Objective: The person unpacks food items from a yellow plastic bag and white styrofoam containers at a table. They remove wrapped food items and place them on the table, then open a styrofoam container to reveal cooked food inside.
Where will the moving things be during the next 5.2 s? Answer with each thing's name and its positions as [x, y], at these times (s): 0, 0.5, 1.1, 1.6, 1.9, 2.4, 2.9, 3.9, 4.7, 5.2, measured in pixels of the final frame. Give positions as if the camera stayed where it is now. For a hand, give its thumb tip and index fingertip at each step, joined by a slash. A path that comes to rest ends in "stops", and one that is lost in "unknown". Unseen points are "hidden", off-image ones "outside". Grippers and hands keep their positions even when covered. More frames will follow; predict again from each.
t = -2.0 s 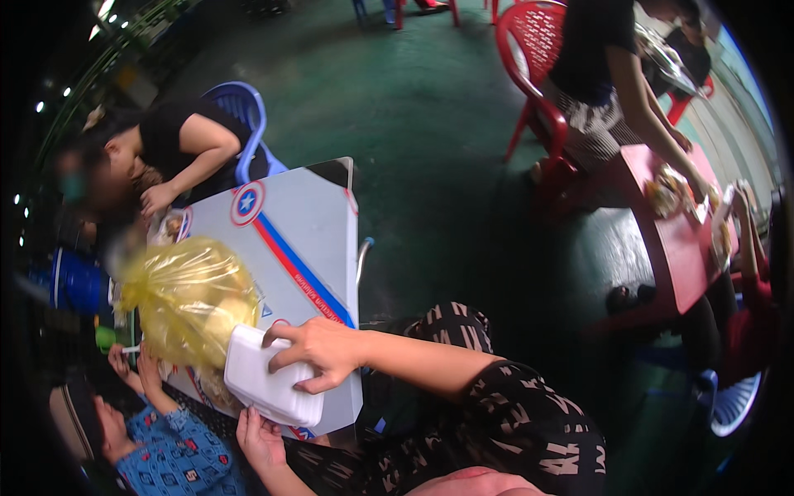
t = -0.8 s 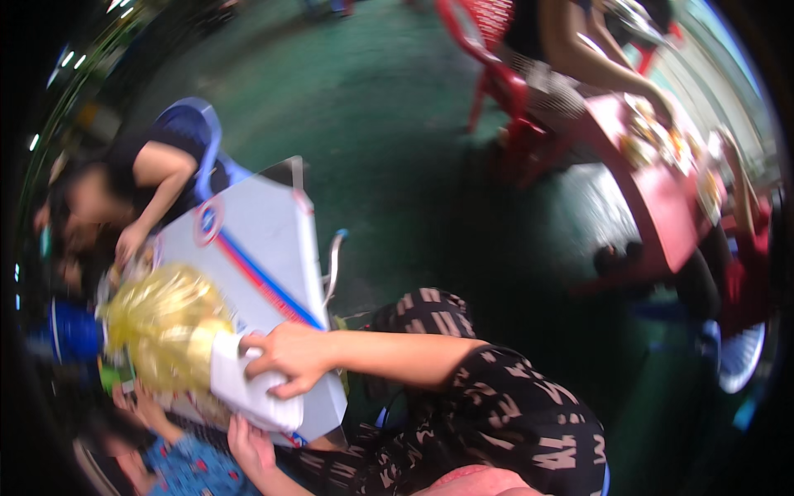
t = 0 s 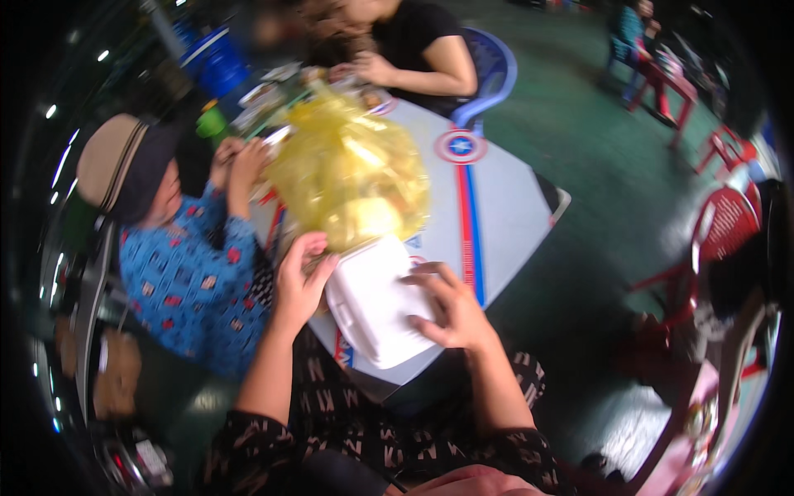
white styrofoam container: [382, 301] [384, 308] [386, 305] [389, 306] [390, 305] [386, 303] [384, 313] [393, 305] [400, 300] [403, 298]
left hand: [334, 262]/[322, 241] [358, 290]/[354, 264] [365, 286]/[358, 262] unknown
right hand: [414, 321]/[408, 282] [417, 296]/[420, 265] [425, 285]/[431, 261] [426, 285]/[430, 263] [426, 282]/[430, 264] [444, 283]/[440, 266] [439, 290]/[442, 274] [448, 270]/[445, 261] [452, 267]/[450, 257] [454, 265]/[454, 257]

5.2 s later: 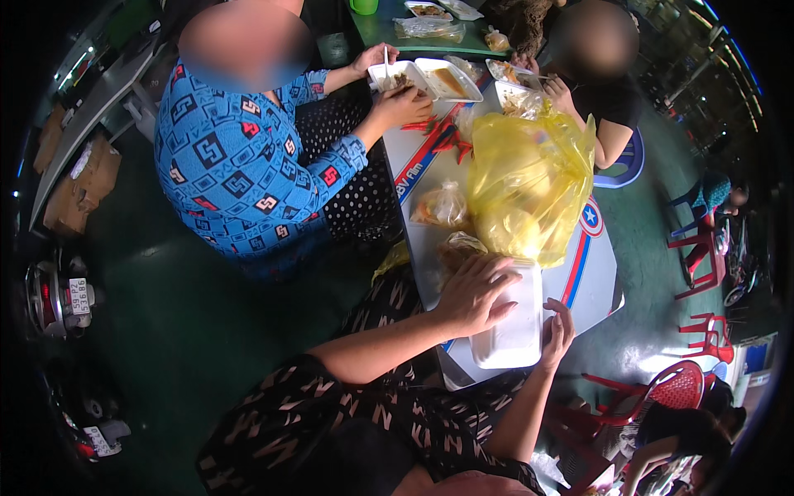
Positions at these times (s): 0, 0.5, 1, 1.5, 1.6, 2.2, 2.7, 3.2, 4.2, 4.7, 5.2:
white styrofoam container: [506, 315] [505, 313] [506, 315] [504, 310] [507, 314] [505, 315] [508, 316] [509, 318] [507, 316] [503, 315] [485, 314]
yellow plastic bag: [531, 186] [531, 186] [531, 186] [531, 186] [531, 186] [531, 186] [561, 183] [590, 226] [583, 227] [577, 243] [577, 243]
right hand: [557, 316]/[551, 303] [558, 315]/[552, 302] [556, 316]/[551, 303] [556, 315]/[549, 303] [557, 318]/[550, 307] [556, 254]/[590, 238] [612, 216]/[610, 220] [649, 259]/[651, 255] [567, 262]/[586, 253] [547, 293]/[565, 269] [507, 333]/[544, 294]

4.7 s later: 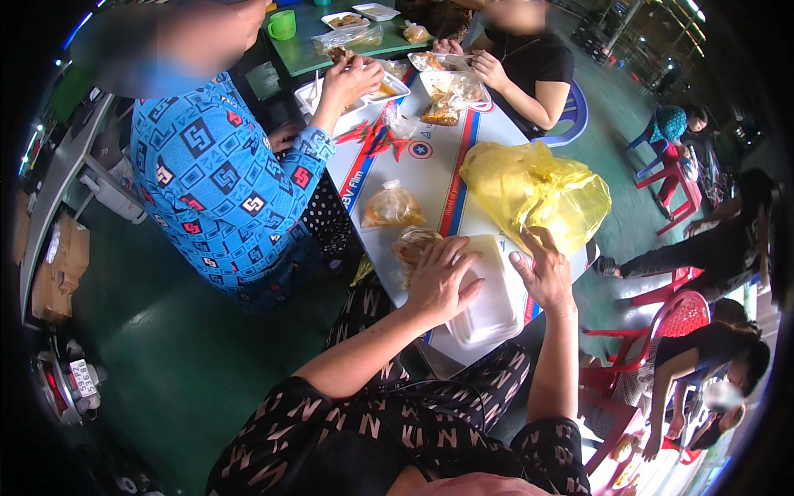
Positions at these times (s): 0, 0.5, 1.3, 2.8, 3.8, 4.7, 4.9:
yellow plastic bag: [535, 195] [535, 195] [535, 195] [516, 191] [535, 200] [518, 196] [522, 194]
small clear bag of orange sauce: [392, 207] [392, 207] [541, 239] [386, 163] [394, 158] stops
left hand: [481, 283]/[478, 255] [393, 212]/[381, 189] [545, 226]/[540, 215] [402, 151]/[391, 141] [505, 241]/[487, 219] [505, 233]/[475, 233] [505, 232]/[477, 231]
right hand: [507, 256]/[522, 231] [478, 303]/[504, 258] [458, 311]/[490, 270] [532, 225]/[569, 207] [556, 242]/[570, 243] [546, 235]/[564, 241] [558, 236]/[564, 236]

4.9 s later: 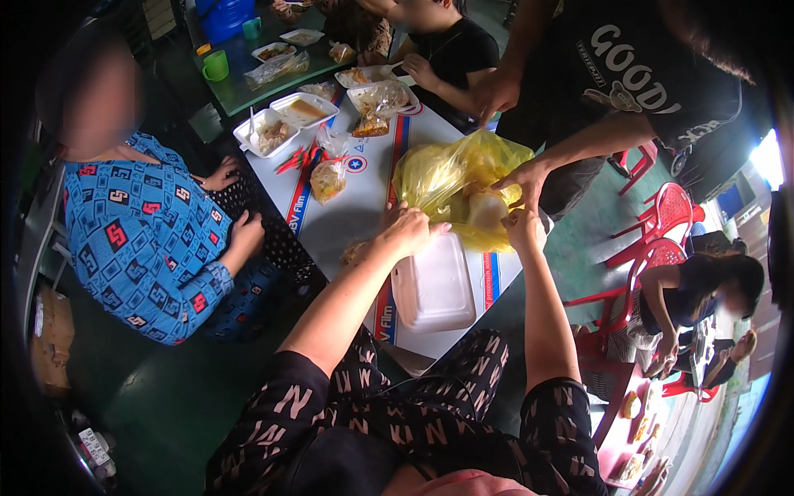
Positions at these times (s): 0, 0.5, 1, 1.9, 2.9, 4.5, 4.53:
white plastic-wrapped food bundle: [489, 208] [539, 161] [576, 150] [624, 170] [647, 161] stops
left hand: [446, 227]/[420, 232] [446, 226]/[423, 230] [448, 226]/[424, 229] [441, 227]/[428, 227] [440, 230]/[433, 227] [417, 210]/[402, 208] [417, 210]/[402, 208]
right hand: [502, 220]/[509, 218] [565, 145]/[568, 144] [598, 141]/[600, 144] [602, 180]/[613, 173] [459, 166]/[481, 160] [611, 450]/[606, 451] [610, 453]/[605, 453]

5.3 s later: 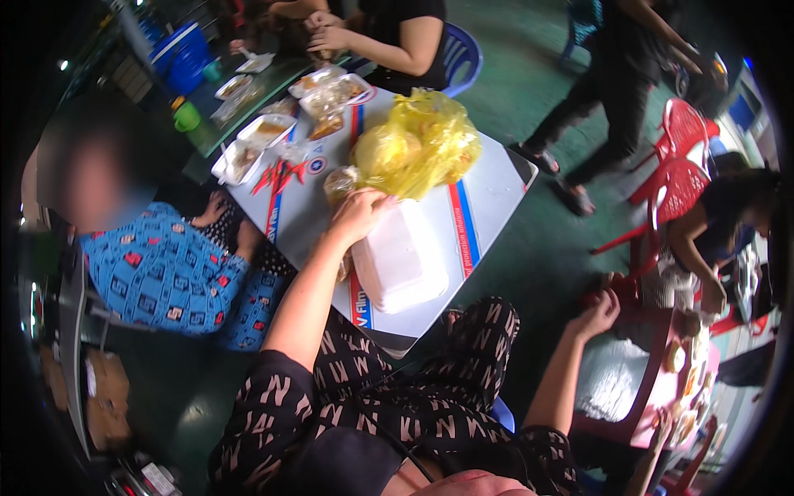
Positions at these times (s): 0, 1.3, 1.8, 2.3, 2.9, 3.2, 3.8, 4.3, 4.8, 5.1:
white styrofoam container: [399, 255] [399, 247] [399, 246] [400, 246] [399, 245] [394, 248] [410, 275] [397, 256] [399, 247] [399, 246]
left hand: [393, 198]/[385, 198] [334, 226]/[333, 224] [335, 227]/[333, 226] unknown
right hand: [605, 294]/[609, 290] [405, 263]/[431, 238] [406, 261]/[430, 238] [406, 262]/[430, 238] [406, 262]/[431, 239] [406, 267]/[433, 242] [424, 268]/[443, 242] [408, 266]/[435, 240] stops

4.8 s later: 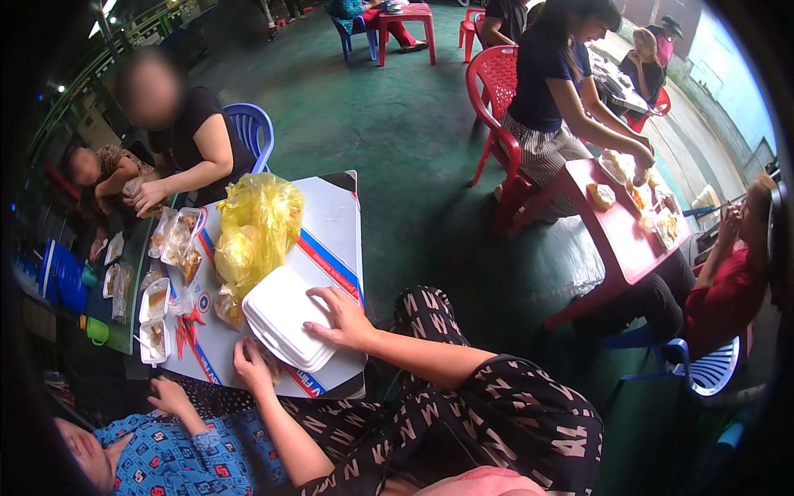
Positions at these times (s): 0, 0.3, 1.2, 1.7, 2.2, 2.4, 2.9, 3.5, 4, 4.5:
white styrofoam container: [290, 317] [291, 316] [290, 317] [293, 323] [334, 286] [357, 288] [313, 342] [302, 329] [337, 299] [340, 313]
small clear bag of brown food: [267, 362] [267, 362] [267, 362] [263, 360] [270, 361] [284, 369] [291, 381] [300, 396] [299, 362] [291, 363]
left hand: [247, 340]/[246, 339] [247, 340]/[246, 339] [247, 340]/[246, 339] [262, 351]/[236, 354] [284, 348]/[254, 349] [296, 353]/[270, 342] [291, 363]/[301, 341] [271, 367]/[299, 351] [314, 355]/[309, 344] [315, 357]/[286, 348]
right hand: [309, 326]/[312, 292] [308, 326]/[313, 293] [310, 327]/[313, 293] [314, 330]/[315, 291] [353, 294]/[353, 259] [379, 297]/[368, 268] [333, 353]/[328, 330] [338, 323]/[332, 316] [355, 293]/[348, 281] [359, 303]/[348, 294]

